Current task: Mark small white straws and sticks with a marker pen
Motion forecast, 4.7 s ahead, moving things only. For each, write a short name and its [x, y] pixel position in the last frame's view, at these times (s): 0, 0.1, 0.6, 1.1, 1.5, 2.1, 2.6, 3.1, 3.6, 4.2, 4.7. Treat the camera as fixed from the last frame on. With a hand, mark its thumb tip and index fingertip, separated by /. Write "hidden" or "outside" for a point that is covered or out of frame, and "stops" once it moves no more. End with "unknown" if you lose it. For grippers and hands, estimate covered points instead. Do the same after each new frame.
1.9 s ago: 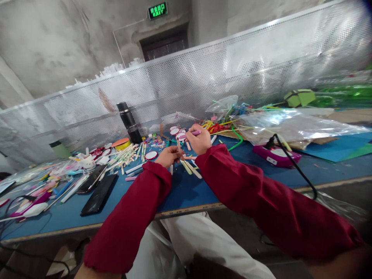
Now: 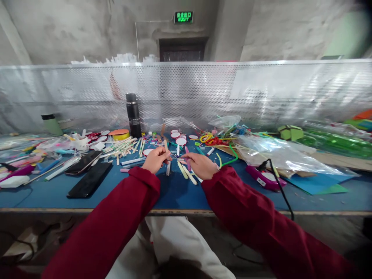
thin wooden stick: [166, 149] [167, 149] [168, 151] [168, 151] [168, 151] [170, 151] [169, 150] [174, 151] [169, 152] [165, 150] [165, 149]
left hand: [172, 152]/[169, 156] [172, 152]/[169, 156] [173, 155]/[169, 158] [173, 155]/[169, 159] [173, 155]/[170, 159] [175, 156]/[171, 160] [175, 155]/[171, 159] [179, 159]/[174, 163] [175, 156]/[171, 159] [169, 152]/[166, 156] [170, 152]/[166, 156]
right hand: [190, 158]/[182, 157] [192, 160]/[183, 157] [193, 162]/[185, 159] [190, 165]/[184, 161] [189, 166]/[182, 164] [185, 164]/[186, 165] [187, 159]/[189, 163] [182, 164]/[171, 158] [194, 156]/[191, 156] [195, 157]/[194, 159] [183, 160]/[185, 163]

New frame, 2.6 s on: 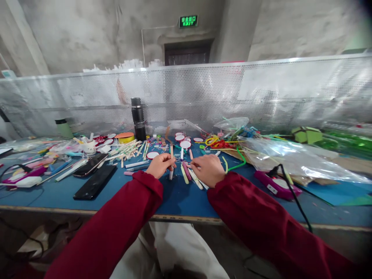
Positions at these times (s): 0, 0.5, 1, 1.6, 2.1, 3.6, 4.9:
pink marker pen: [187, 170] [187, 170] [187, 170] [187, 170] [187, 170] [199, 170] [199, 162]
right hand: [191, 163]/[192, 167] [185, 168]/[173, 162] [198, 160]/[194, 160] [198, 161]/[198, 163] [186, 165]/[188, 167] [195, 163]/[199, 166] [196, 155]/[201, 159]

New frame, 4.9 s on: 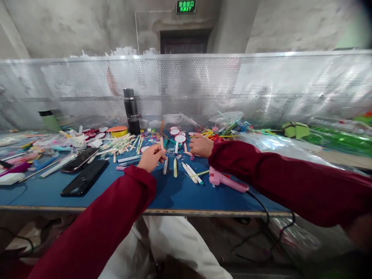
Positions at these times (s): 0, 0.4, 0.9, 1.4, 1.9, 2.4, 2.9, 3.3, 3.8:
thin wooden stick: [162, 146] [164, 148] [164, 148] [164, 148] [164, 148] [165, 149] [165, 148] [166, 148] [171, 145]
white marker pen with teal end: [195, 174] [195, 174] [195, 174] [195, 174] [195, 174] [193, 175] [204, 148] [202, 139] [195, 145]
left hand: [167, 149]/[163, 154] [167, 150]/[164, 154] [168, 151]/[164, 155] [168, 151]/[164, 156] [168, 152]/[165, 156] [169, 152]/[165, 156] [169, 152]/[165, 156] [173, 152]/[167, 156] [178, 148]/[175, 147]
right hand: [190, 149]/[195, 152] [190, 151]/[197, 156] [193, 160]/[197, 163] [197, 170]/[198, 172] [198, 176]/[197, 179] [191, 176]/[195, 178] [208, 148]/[209, 147] [193, 133]/[199, 139] [183, 139]/[183, 140]

